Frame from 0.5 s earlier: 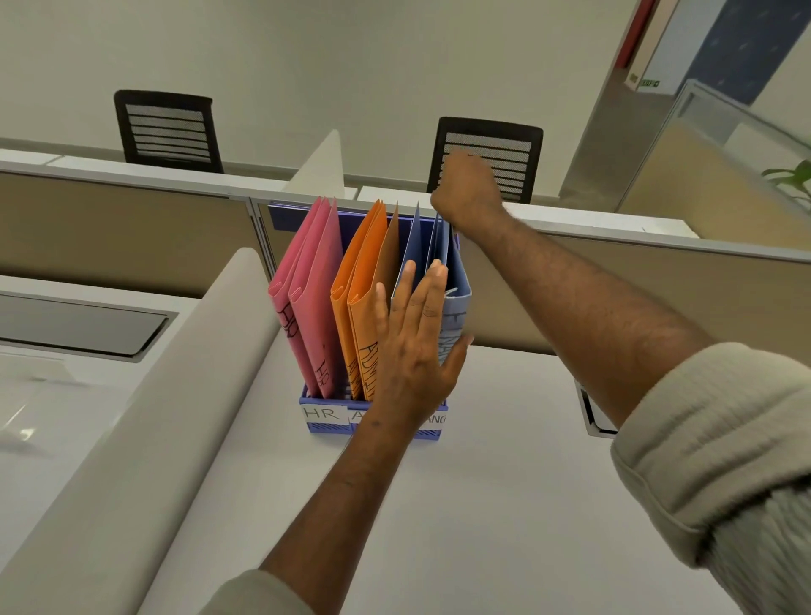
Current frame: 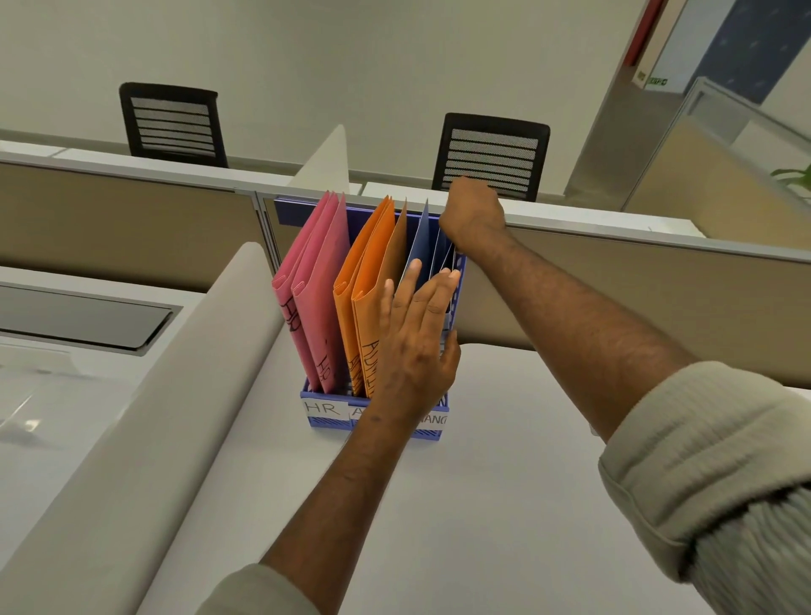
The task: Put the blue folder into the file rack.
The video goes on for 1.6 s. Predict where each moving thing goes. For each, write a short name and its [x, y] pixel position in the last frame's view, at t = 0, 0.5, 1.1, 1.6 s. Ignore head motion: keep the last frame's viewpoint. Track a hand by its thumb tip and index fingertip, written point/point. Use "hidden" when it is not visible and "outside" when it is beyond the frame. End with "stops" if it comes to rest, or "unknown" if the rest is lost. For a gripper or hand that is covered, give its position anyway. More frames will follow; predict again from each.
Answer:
left hand: [453, 324]/[442, 273] [458, 323]/[445, 276] [448, 325]/[432, 275] [427, 326]/[403, 255]
right hand: [448, 216]/[454, 200] [451, 214]/[460, 210] [449, 209]/[463, 208] [472, 270]/[502, 215]

